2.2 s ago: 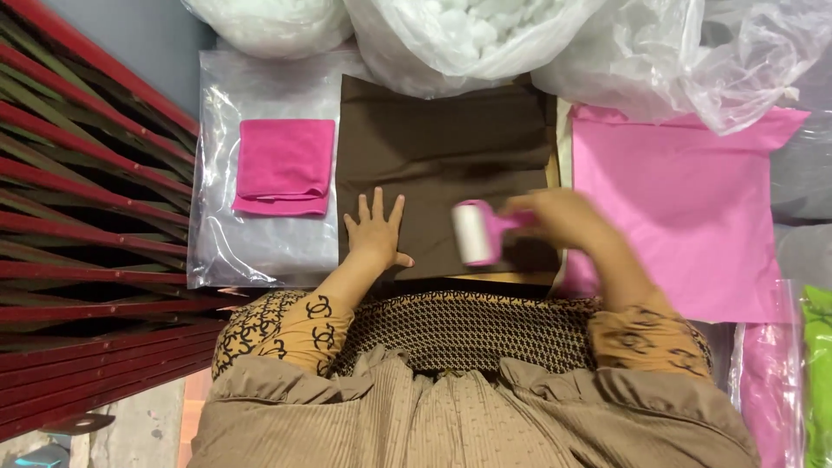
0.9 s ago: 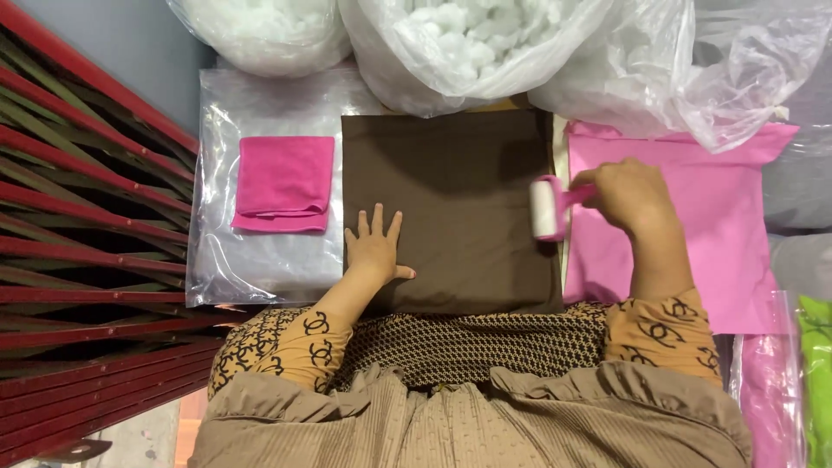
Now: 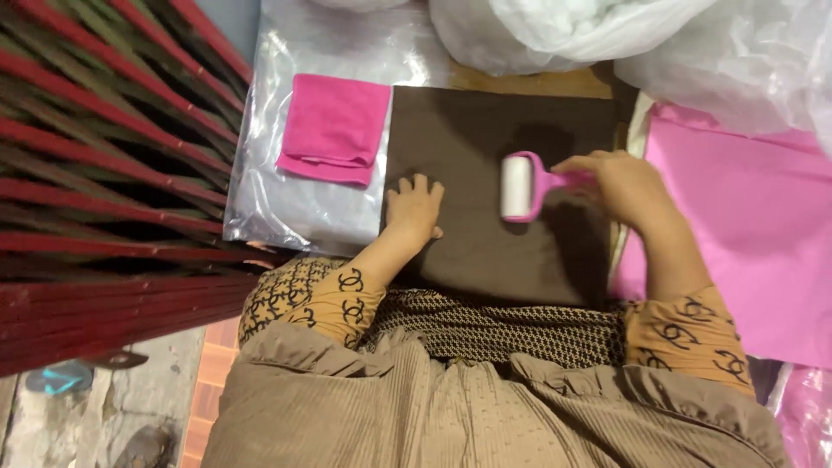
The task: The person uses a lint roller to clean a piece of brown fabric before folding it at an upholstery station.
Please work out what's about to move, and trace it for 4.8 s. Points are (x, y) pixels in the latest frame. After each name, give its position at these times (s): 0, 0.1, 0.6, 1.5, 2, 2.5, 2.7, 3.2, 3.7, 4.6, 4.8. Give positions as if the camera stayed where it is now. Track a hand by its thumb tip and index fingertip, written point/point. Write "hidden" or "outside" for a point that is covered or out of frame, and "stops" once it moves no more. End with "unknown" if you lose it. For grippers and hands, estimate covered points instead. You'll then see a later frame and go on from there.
pink lint roller: (529, 186) (602, 188) (547, 159) (525, 113) (604, 104) (630, 186) (500, 225) (547, 213) (596, 196) (622, 236) (605, 227)
left hand: (441, 233)/(434, 192) (434, 235)/(433, 186) (441, 222)/(435, 163) (426, 210)/(431, 149) (427, 212)/(429, 149) (450, 248)/(450, 184) (455, 256)/(456, 191) (461, 256)/(456, 184) (474, 211)/(461, 140) (487, 261)/(471, 196) (485, 269)/(471, 195)
right hand: (578, 194)/(565, 176) (634, 197)/(622, 177) (583, 166)/(574, 148) (559, 107)/(555, 94) (636, 111)/(632, 98) (652, 200)/(645, 181) (546, 232)/(531, 212) (593, 233)/(583, 209) (638, 213)/(633, 192) (655, 240)/(655, 226) (647, 245)/(646, 224)

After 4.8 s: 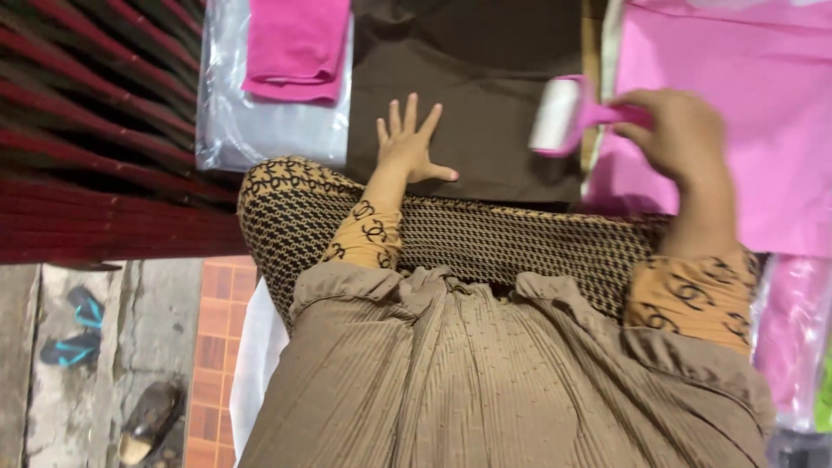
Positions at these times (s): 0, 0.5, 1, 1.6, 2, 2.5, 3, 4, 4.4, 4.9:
pink lint roller: (569, 116) (569, 133) (594, 137) (579, 118) (509, 136) (510, 135) (518, 119) (534, 7) (485, 51) (546, 44)
brown fabric piece: (468, 88) (468, 88) (468, 88) (468, 88) (461, 90) (461, 95) (456, 128) (445, 51) (448, 64) (463, 71)
left hand: (455, 179)/(437, 105) (447, 184)/(433, 109) (445, 164)/(432, 87) (458, 177)/(436, 132) (499, 43)/(501, 24) (504, 38)/(499, 24) (395, 95)/(400, 84) (355, 15)/outside (431, 147)/(417, 102) (377, 171)/(391, 102)
right hand: (611, 128)/(610, 107) (606, 144)/(600, 122) (620, 148)/(613, 127) (619, 129)/(616, 110) (538, 173)/(545, 158) (545, 169)/(548, 166) (563, 143)/(562, 118) (586, 1)/outside (512, 97)/(514, 96) (570, 80)/(576, 75)

